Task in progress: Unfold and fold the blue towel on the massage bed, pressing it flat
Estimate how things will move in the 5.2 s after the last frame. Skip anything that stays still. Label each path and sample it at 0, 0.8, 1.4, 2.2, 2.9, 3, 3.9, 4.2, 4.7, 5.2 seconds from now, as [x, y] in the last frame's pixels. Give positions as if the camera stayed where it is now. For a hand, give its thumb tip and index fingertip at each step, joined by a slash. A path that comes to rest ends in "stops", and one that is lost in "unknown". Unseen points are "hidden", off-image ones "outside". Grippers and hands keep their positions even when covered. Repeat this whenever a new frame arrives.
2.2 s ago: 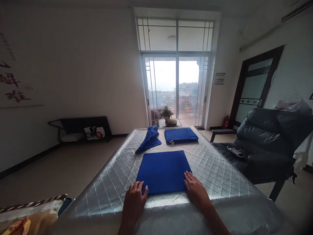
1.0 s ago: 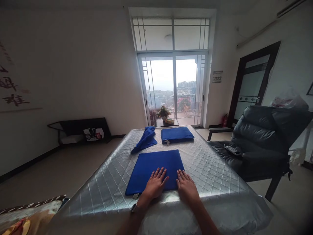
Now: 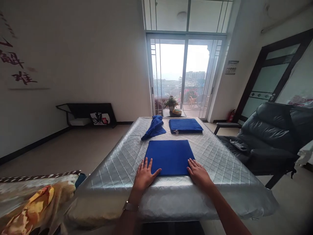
left hand: [160, 169]/[151, 159] [161, 169]/[151, 159] [186, 159]/[182, 153] [159, 158]/[152, 152] [159, 158]/[152, 152] [159, 158]/[152, 152] [177, 149]/[173, 145] [161, 149]/[156, 145] [158, 148]/[153, 145] [158, 147]/[151, 145]
right hand: [189, 169]/[188, 161] [184, 157]/[186, 151] [185, 158]/[186, 152] [185, 157]/[186, 151] [182, 150]/[184, 145] [182, 150]/[184, 145] [183, 149]/[184, 145] [183, 149]/[184, 145] [183, 146]/[183, 143] [181, 144]/[183, 140]

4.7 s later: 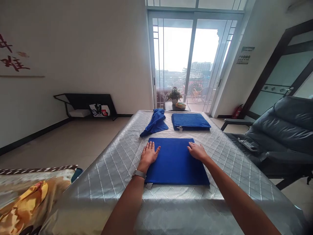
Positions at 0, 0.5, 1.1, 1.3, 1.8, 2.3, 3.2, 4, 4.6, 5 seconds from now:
left hand: [159, 147]/[153, 143] [158, 147]/[151, 142] [193, 150]/[190, 143] [195, 143]/[193, 139] [182, 144]/[176, 139] [161, 142]/[154, 138] [158, 140]/[150, 137] [174, 149]/[170, 143] [159, 149]/[152, 143] [158, 148]/[152, 143]
right hand: [188, 147]/[188, 142] [186, 144]/[188, 138] [187, 145]/[187, 139] [187, 148]/[187, 139] [186, 144]/[187, 139] [186, 144]/[188, 139] [185, 146]/[188, 141] [186, 146]/[188, 141] [188, 147]/[188, 141] [189, 153]/[191, 146]

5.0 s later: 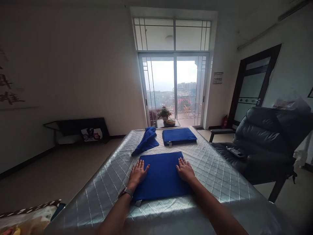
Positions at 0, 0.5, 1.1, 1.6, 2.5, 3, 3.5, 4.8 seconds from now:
left hand: [149, 165]/[143, 161] [181, 167]/[177, 162] [147, 174]/[141, 168] [147, 173]/[141, 168] [146, 186]/[141, 177] [139, 199]/[137, 182] [139, 199]/[137, 181] [158, 191]/[154, 177]
right hand: [177, 166]/[179, 159] [178, 166]/[179, 159] [177, 165]/[179, 159] [179, 177]/[181, 169] [179, 177]/[181, 168] [181, 190]/[180, 175] unknown

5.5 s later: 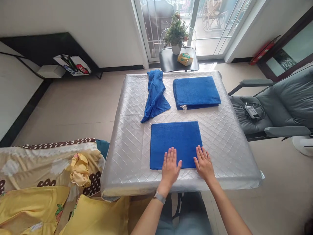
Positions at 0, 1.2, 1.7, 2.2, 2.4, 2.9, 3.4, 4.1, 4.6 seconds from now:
left hand: [179, 162]/[175, 150] [179, 159]/[176, 147] [176, 152]/[171, 142] [172, 150]/[167, 140] [192, 145]/[189, 134] [163, 149]/[156, 141] [190, 142]/[187, 131] [160, 142]/[152, 134] [187, 131]/[184, 123]
right hand: [195, 158]/[198, 149] [194, 153]/[196, 143] [194, 149]/[195, 139] [192, 143]/[195, 133] [191, 142]/[193, 132] [191, 142]/[193, 132] [191, 137]/[192, 128] [191, 133]/[192, 124] [190, 132]/[191, 123]

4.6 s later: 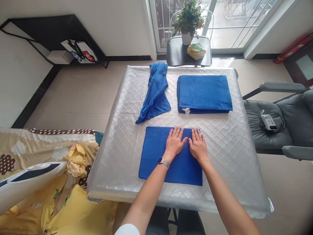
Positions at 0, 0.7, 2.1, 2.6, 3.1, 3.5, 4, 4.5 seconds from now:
blue towel: [172, 154] [172, 154] [172, 154] [187, 174] [213, 113] [222, 61] [207, 93] [207, 92]
left hand: [186, 139]/[184, 128] [146, 176]/[148, 173] [140, 179]/[144, 174] [127, 185]/[136, 181] [175, 87]/[171, 85] [185, 76]/[185, 75] [184, 110]/[185, 108] [154, 137]/[154, 129]
right hand: [190, 139]/[192, 129] [199, 176]/[196, 174] [200, 181]/[194, 180] [250, 195]/[250, 190] [276, 88]/[271, 84] [272, 70]/[269, 67] [230, 111]/[227, 110] [219, 134]/[217, 127]

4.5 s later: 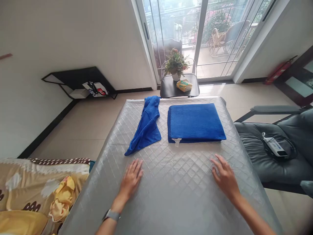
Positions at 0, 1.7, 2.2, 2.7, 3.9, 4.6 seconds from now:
blue towel: [147, 125] [111, 117] [89, 175] outside outside hidden
left hand: [142, 171]/[143, 161] [127, 182]/[131, 170] unknown
right hand: [213, 167]/[209, 158] [84, 139]/[83, 129] unknown

